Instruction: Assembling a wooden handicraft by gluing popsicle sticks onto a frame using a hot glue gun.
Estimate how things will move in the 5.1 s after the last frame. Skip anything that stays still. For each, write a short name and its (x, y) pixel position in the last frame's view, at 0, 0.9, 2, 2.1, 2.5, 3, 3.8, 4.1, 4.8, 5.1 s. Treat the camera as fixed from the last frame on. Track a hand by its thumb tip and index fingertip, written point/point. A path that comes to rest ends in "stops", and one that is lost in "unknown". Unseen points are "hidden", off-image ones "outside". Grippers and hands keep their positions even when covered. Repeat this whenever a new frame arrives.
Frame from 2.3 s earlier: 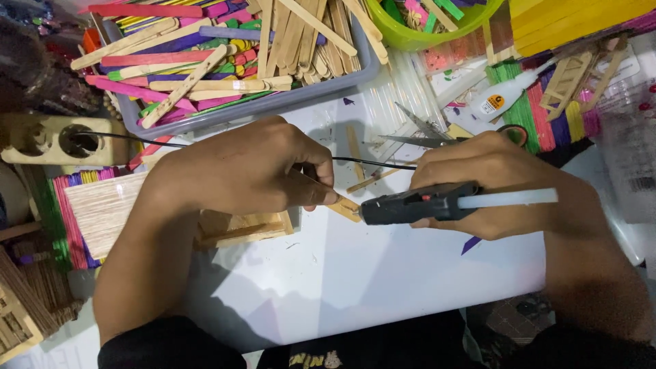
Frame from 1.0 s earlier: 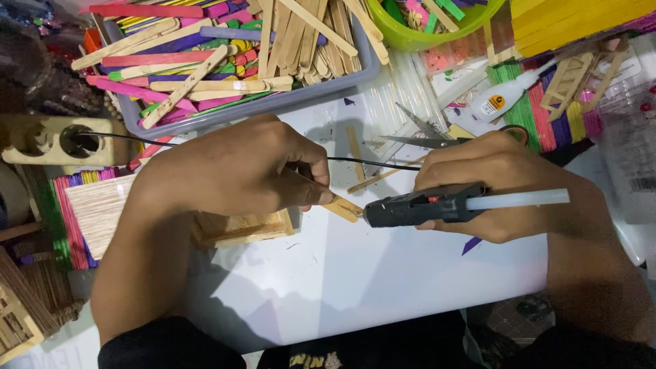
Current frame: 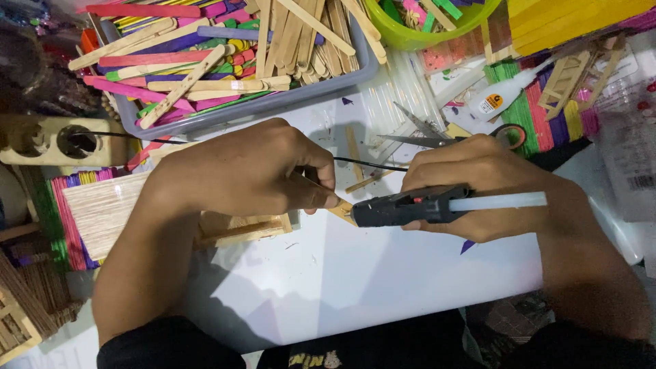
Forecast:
black hot glue gun: (412, 208) (415, 206) (437, 196) (440, 196) (451, 165) (344, 236) (365, 226) stops
plain wooden popsicle stick piece: (338, 207) (341, 209) (336, 202) (331, 199) (294, 163) (312, 128) (388, 180) (388, 185) (390, 184) (391, 179)
left hand: (331, 203)/(320, 202) (332, 205)/(327, 204) (321, 197)/(316, 198) (319, 196)/(312, 194) (279, 166)/(275, 169) (304, 129)/(297, 134) (378, 188)/(369, 172) (378, 190)/(370, 176) (383, 190)/(375, 176) (382, 184)/(377, 175)
right hand: (405, 227)/(408, 209) (408, 228)/(412, 207) (421, 220)/(417, 192) (423, 219)/(415, 195) (429, 186)/(420, 151) (375, 211)/(332, 212) (453, 185)/(445, 179) (449, 189)/(448, 178) (450, 183)/(444, 176) (449, 179)/(442, 169)

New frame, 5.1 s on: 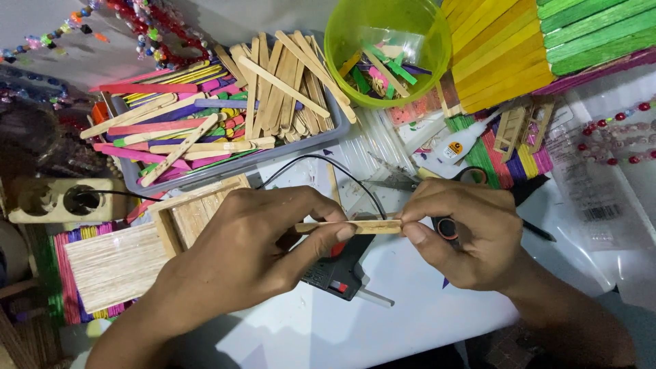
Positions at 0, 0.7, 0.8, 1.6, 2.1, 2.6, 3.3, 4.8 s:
black hot glue gun: (334, 274) (334, 274) (334, 274) (334, 274) (334, 274) (334, 274) (334, 274) (389, 227)
plain wooden popsicle stick piece: (356, 228) (354, 217) (354, 216) (358, 205) (368, 211) (370, 207) (361, 203) (311, 139)
left hand: (345, 234)/(343, 226) (346, 223)/(346, 218) (348, 223)/(347, 218) (334, 214)/(334, 216) (338, 231)/(331, 239) (341, 229)/(334, 234) (328, 222)/(323, 232) (283, 174)/(280, 185)
right hand: (406, 225)/(402, 216) (400, 217)/(400, 214) (400, 215)/(400, 212) (417, 201)/(417, 201) (427, 192)/(423, 191) (425, 187)/(426, 190) (435, 172)/(423, 175) (378, 219)/(373, 196)

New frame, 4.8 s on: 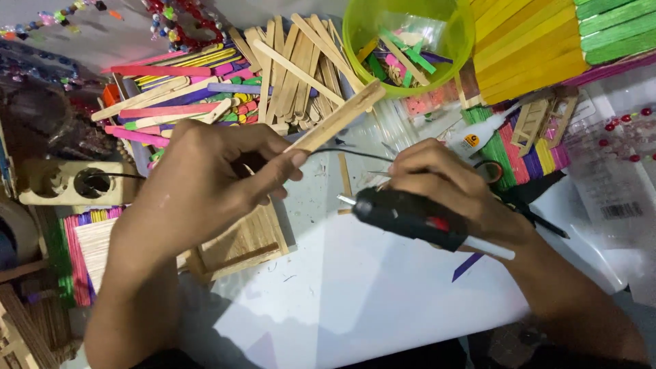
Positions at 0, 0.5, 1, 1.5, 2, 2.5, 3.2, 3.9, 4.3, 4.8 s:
black hot glue gun: (410, 217) (427, 195) (413, 195) (417, 195) (428, 187) (449, 170) (447, 172) (445, 175) (438, 179) (427, 188)
plain wooden popsicle stick piece: (330, 125) (362, 127) (364, 134) (364, 134) (364, 133) (363, 130) (363, 130) (365, 130) stops
left hand: (300, 161)/(296, 172) (333, 169)/(328, 184) (334, 173)/(326, 190) (333, 173)/(330, 189) (332, 173)/(327, 188) (330, 173)/(324, 186) (330, 175)/(325, 193) (328, 173)/(325, 196) (332, 172)/(327, 193) (334, 173)/(331, 193)
right hand: (393, 210)/(389, 187) (419, 174)/(410, 159) (411, 181)/(407, 166) (419, 182)/(414, 169) (411, 183)/(423, 164) (430, 177)/(438, 149) (424, 179)/(438, 152) (420, 179)/(435, 154) (415, 182)/(430, 155) (415, 181)/(425, 168)

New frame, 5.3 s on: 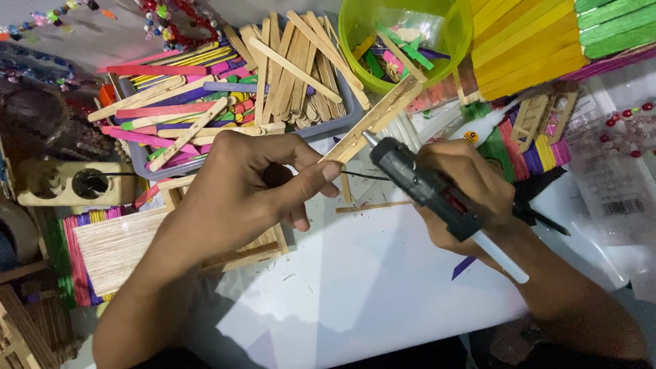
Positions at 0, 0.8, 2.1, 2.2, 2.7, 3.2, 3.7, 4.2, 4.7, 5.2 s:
black hot glue gun: (424, 188) (424, 189) (407, 203) (415, 200) (407, 203) (452, 168) (418, 192) (434, 180) (423, 190) (401, 202)
left hand: (333, 170)/(330, 193) (335, 170)/(333, 188) (335, 170)/(335, 187) (337, 170)/(335, 188) (336, 171)/(334, 189) (334, 171)/(333, 189) (335, 170)/(332, 190) (331, 170)/(335, 187) (333, 169)/(336, 184) (334, 171)/(340, 182)
right hand: (414, 178)/(422, 167) (412, 183)/(420, 167) (408, 195)/(409, 177) (419, 184)/(415, 177) (411, 192)/(410, 175) (429, 172)/(443, 144) (422, 181)/(423, 168) (426, 168)/(429, 158) (422, 179)/(427, 172) (406, 196)/(406, 177)

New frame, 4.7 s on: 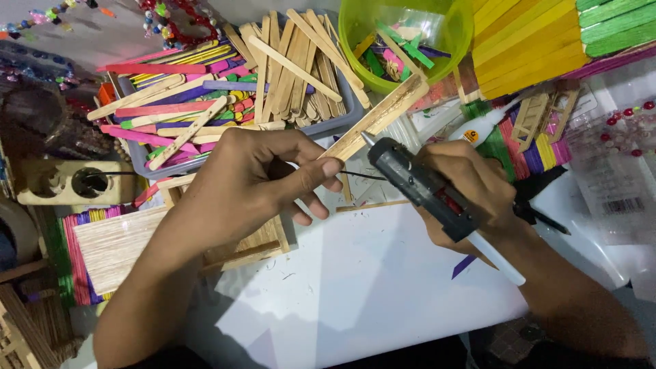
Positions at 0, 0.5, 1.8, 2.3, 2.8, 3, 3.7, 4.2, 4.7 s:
black hot glue gun: (423, 189) (401, 201) (421, 189) (454, 169) (456, 166) (428, 183) (405, 202) (411, 199) (401, 203)
right hand: (423, 178)/(427, 171) (407, 195)/(406, 176) (425, 178)/(429, 168) (429, 172)/(446, 146) (429, 167)/(451, 148) (429, 172)/(432, 163) (409, 190)/(410, 175) (414, 193)/(416, 175) (405, 191)/(411, 179)

